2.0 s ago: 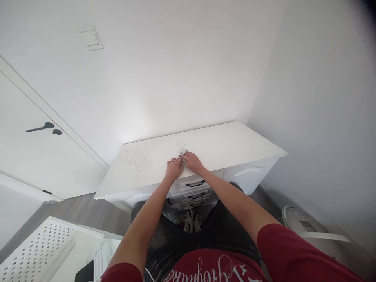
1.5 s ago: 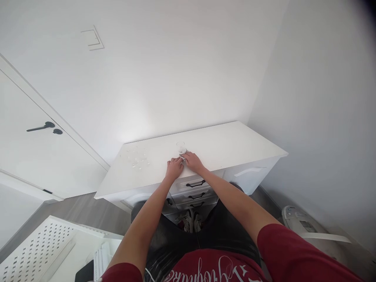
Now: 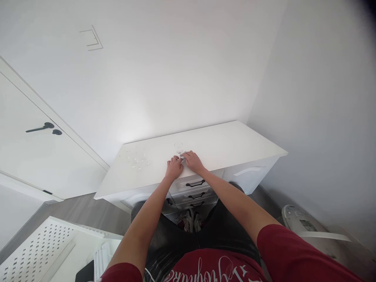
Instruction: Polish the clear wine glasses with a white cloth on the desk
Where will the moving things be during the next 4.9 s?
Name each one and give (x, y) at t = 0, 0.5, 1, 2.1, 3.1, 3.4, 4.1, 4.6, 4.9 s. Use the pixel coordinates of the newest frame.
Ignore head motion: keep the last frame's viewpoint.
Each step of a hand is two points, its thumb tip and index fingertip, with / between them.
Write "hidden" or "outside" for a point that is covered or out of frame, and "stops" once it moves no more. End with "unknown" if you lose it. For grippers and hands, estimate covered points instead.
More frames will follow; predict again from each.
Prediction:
clear wine glass: (179, 150) (178, 150) (177, 151) (176, 151) (172, 156) (171, 156) stops
right hand: (187, 158)/(182, 157) (187, 158)/(183, 157) (187, 158)/(182, 157) (186, 160)/(179, 157) (187, 160)/(177, 156) (187, 157)/(181, 148) (186, 159)/(182, 152) (187, 160)/(182, 155) (187, 159)/(182, 152)

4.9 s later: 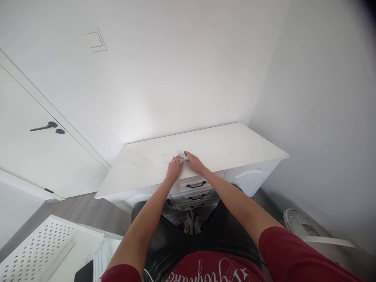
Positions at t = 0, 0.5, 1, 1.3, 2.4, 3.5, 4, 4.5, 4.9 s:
clear wine glass: (170, 158) (169, 159) (170, 159) (172, 156) (176, 152) (197, 147) stops
left hand: (182, 162)/(181, 158) (181, 162)/(180, 159) (181, 162)/(181, 159) (182, 162)/(182, 161) (178, 165)/(183, 162) (174, 163)/(167, 158) (172, 159)/(166, 154) (165, 161)/(163, 157) (166, 162)/(162, 159)
right hand: (188, 159)/(183, 152) (188, 162)/(181, 159) (188, 162)/(184, 161) (185, 161)/(189, 165) (185, 167)/(180, 166) (191, 157)/(192, 156) (193, 158)/(195, 155) stops

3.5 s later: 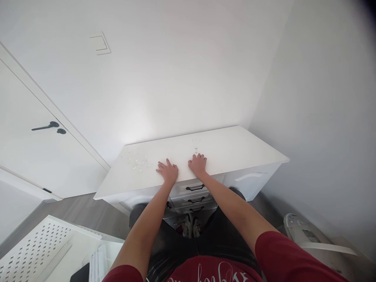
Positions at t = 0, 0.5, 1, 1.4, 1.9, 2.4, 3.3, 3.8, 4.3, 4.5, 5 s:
clear wine glass: (145, 162) (145, 162) (145, 162) (147, 160) (153, 158) (154, 157) (155, 157) (164, 155) (171, 160) (172, 161) (175, 162)
left hand: (173, 165)/(167, 160) (171, 161)/(165, 156) (165, 163)/(162, 159) (165, 163)/(161, 160) (164, 164)/(163, 162) (164, 167)/(164, 163) (163, 166)/(158, 160) (168, 165)/(169, 164) (165, 168)/(172, 162) (168, 166)/(172, 162) (176, 166)/(174, 164)

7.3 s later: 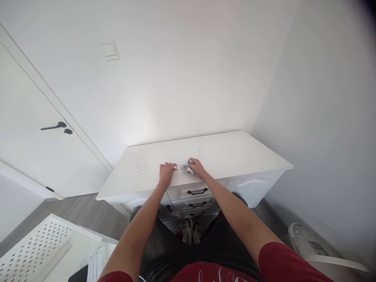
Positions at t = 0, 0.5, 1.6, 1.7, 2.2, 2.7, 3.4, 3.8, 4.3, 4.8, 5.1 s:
right hand: (188, 165)/(189, 166) (188, 164)/(189, 166) (189, 162)/(190, 164) (190, 162)/(192, 165) (190, 163)/(191, 165) (190, 163)/(191, 165) (193, 159)/(192, 161) (186, 169)/(183, 167) (185, 168)/(178, 163) (185, 166)/(181, 157) (185, 167)/(179, 160)

